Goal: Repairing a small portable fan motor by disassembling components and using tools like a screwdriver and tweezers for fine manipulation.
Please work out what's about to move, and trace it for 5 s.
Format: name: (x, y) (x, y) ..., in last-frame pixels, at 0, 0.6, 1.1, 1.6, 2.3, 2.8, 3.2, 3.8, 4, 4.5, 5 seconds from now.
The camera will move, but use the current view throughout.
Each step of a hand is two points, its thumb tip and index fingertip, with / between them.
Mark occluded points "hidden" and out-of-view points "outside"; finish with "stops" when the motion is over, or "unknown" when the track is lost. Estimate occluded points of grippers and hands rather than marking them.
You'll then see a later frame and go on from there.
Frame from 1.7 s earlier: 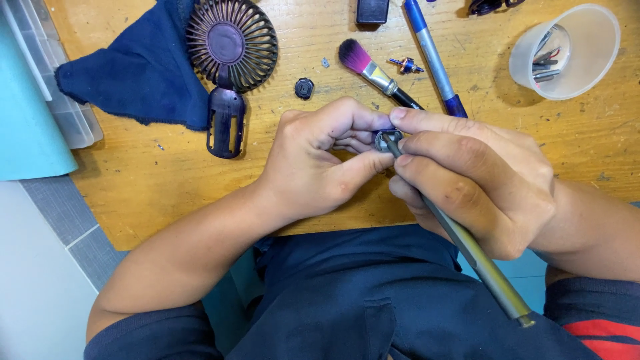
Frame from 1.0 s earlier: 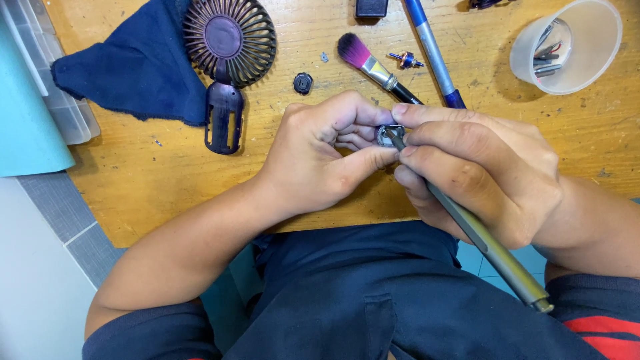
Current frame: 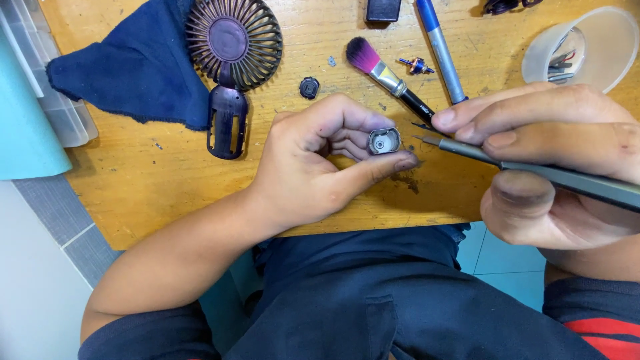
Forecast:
small blue motor housing: (384, 141) (387, 141) (385, 135) (383, 136) (376, 144) (382, 152) (382, 151) (379, 147) (378, 147) (378, 125) (377, 163)
gray precision screwdriver: (545, 176) (542, 189) (538, 202) (533, 200) (486, 247) (521, 247) (520, 249) (470, 259) (470, 254) (614, 101) outside
thin screwdriver bit: (427, 140) (408, 140) (403, 130) (395, 134) (390, 144) (389, 161) (386, 163) (379, 161) (388, 149) (517, 63) (552, 149)
left hand: (407, 167)/(387, 134) (403, 169)/(402, 121) (399, 161)/(402, 115) (391, 153)/(397, 113) (381, 147)/(391, 117) (382, 158)/(400, 120) (384, 160)/(402, 122) (379, 151)/(393, 119) (377, 144)/(388, 113) (398, 140)/(387, 105) (405, 174)/(391, 177)
right hand: (500, 184)/(496, 142) (456, 182)/(455, 151) (438, 173)/(435, 147) (436, 179)/(433, 150) (430, 221)/(426, 194) (435, 228)/(428, 191) (424, 217)/(432, 199) (409, 229)/(416, 205) (409, 216)/(419, 196) outside/(627, 89) (613, 198)/(589, 173)

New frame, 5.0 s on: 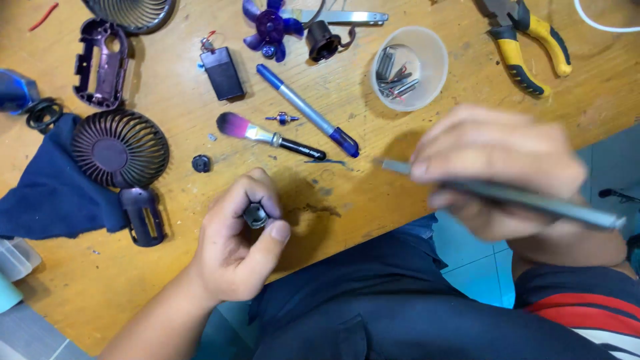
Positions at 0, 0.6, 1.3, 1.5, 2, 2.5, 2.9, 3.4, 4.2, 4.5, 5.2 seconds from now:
small blue motor housing: (255, 214) (332, 190) (341, 200) (342, 201) (346, 205) (286, 217) (228, 215) (224, 208) (231, 206) (227, 195) (217, 167)
gray precision screwdriver: (500, 192) (363, 218) (380, 195) (384, 199) (388, 201) (331, 190) (260, 190) (251, 181) (260, 182) (242, 207) (358, 128)
thin screwdriver bit: (378, 162) (363, 162) (463, 106) (421, 68) hidden hidden hidden hidden hidden hidden hidden
flat screwdriver bit: hidden hidden hidden hidden hidden (362, 127) (255, 163) (259, 167) (256, 180) (179, 145) (235, 96)
left hand: (283, 215)/(274, 221) (363, 181)/(368, 199) (384, 204)/(373, 212) (383, 206)/(374, 211) (386, 211)/(377, 215) (328, 210)/(330, 207) (258, 201)/(257, 203) (255, 195)/(254, 197) (263, 194)/(257, 193) (205, 161)/(216, 165) (237, 178)/(238, 141)
right hand: (431, 190)/(417, 171) (388, 214)/(366, 206) (455, 109)/(453, 98) (419, 70)/(422, 58) (405, 83)/(418, 80) (377, 115)/(378, 99) (261, 160)/(255, 139) (269, 170)/(262, 149) (265, 177)/(256, 160) (264, 193)/(218, 193) (318, 132)/(317, 101)

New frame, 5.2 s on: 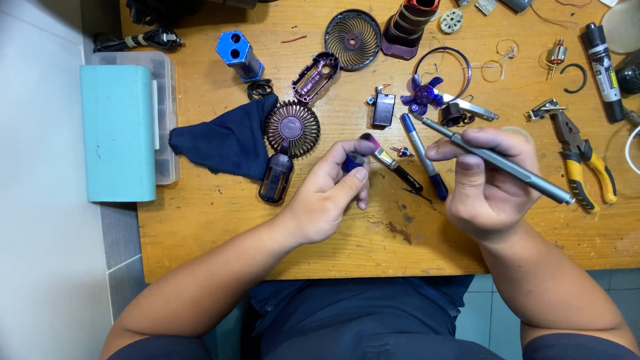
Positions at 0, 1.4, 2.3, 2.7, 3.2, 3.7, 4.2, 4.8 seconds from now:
small blue motor housing: (352, 163) (368, 169) (364, 174) (368, 184) (371, 187) (373, 191) (374, 195) (372, 189)
gray precision screwdriver: (496, 160) (436, 212) (435, 212) (456, 210) (465, 206) (471, 201) (477, 196) (480, 210)
flat screwdriver bit: (418, 118) (376, 165) (378, 168) (386, 174) (388, 178) (389, 183) stops
left hand: (365, 175)/(374, 152) (378, 185)/(373, 155) (369, 190)/(371, 164) (371, 199)/(372, 176) (374, 202)/(377, 179) (375, 206)/(379, 184) (375, 209)/(380, 187) (372, 203)/(380, 177)
right hand: (467, 154)/(471, 138) (413, 205)/(406, 187) (409, 199)/(392, 188) (421, 197)/(401, 191) (428, 193)/(405, 192) (431, 192)/(410, 193) (432, 191)/(413, 192) (438, 197)/(418, 194)

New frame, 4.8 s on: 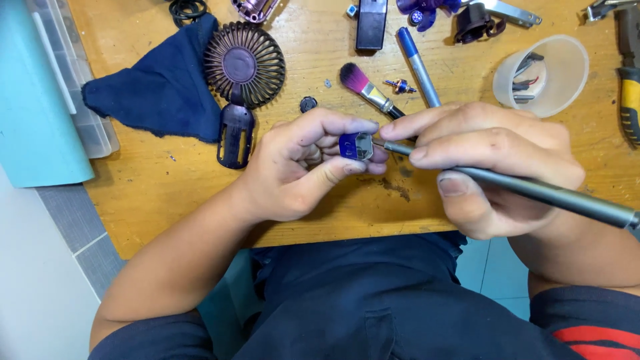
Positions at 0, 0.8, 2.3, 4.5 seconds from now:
small blue motor housing: (356, 146) (357, 136) (345, 130) (356, 129)
gray precision screwdriver: (510, 183) (507, 209) (462, 46) (493, 115)
flat screwdriver bit: (378, 143) (382, 142) hidden (506, 171)
left hand: (356, 165)/(367, 128) (360, 149)/(371, 118) (359, 140)/(345, 116) (363, 146)/(359, 125)
right hand: (446, 164)/(418, 155) (444, 186)/(423, 168) (450, 69)/(466, 28) (587, 2)/(599, 13)

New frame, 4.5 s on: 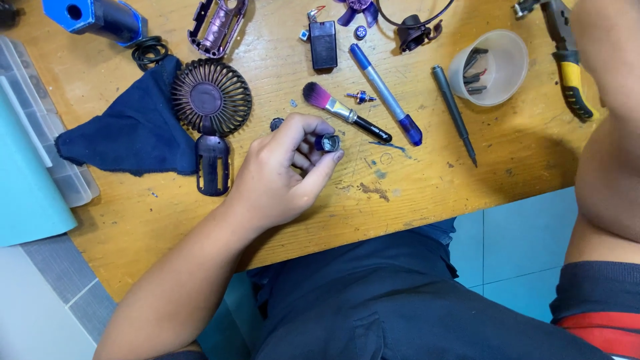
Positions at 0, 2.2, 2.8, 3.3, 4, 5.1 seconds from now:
small blue motor housing: (328, 143) (315, 125) (314, 132) (308, 129) (333, 142) (334, 144)
metal tweezers: hidden (528, 23) (418, 142) (345, 165) (400, 156) (390, 160)
left hand: (337, 158)/(330, 139) (336, 149)/(325, 105) (333, 145)/(331, 109) (321, 135)/(325, 102) (334, 151)/(346, 117) (334, 149)/(343, 118)
right hand: (515, 4)/(526, 12) (480, 21)/(480, 23) (394, 151)/(386, 135) (350, 175)/(346, 154) (378, 166)/(391, 148) (357, 159)/(348, 151)

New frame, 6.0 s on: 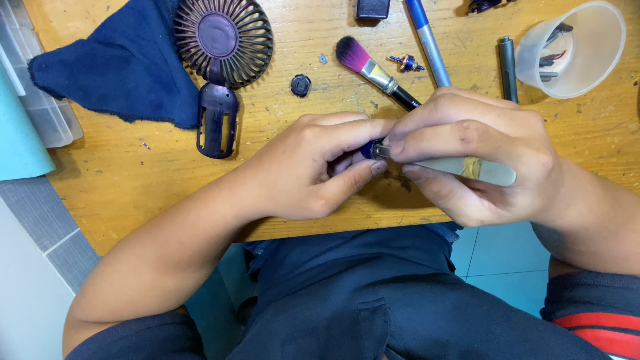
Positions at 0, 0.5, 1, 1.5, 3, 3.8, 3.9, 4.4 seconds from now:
small blue motor housing: (373, 150) (372, 152) (378, 155) (377, 154) (385, 158) (383, 152) (383, 149) (383, 130)
metal tweezers: (448, 165) (447, 151) (448, 155) (454, 159) (458, 188) (466, 179) (468, 176) (479, 148)
left hand: (382, 166)/(394, 144) (383, 170)/(399, 148) (385, 173)/(391, 159) (384, 173)/(406, 138) (378, 154)/(407, 156) (378, 148)/(407, 141) (377, 146)/(406, 139) (372, 127)/(400, 114)
right hand: (405, 162)/(396, 149) (397, 158)/(402, 137) (403, 162)/(411, 154) (406, 163)/(412, 159) (431, 185)/(419, 191) (432, 177)/(421, 182) (431, 175)/(423, 178) (420, 152)/(431, 147)

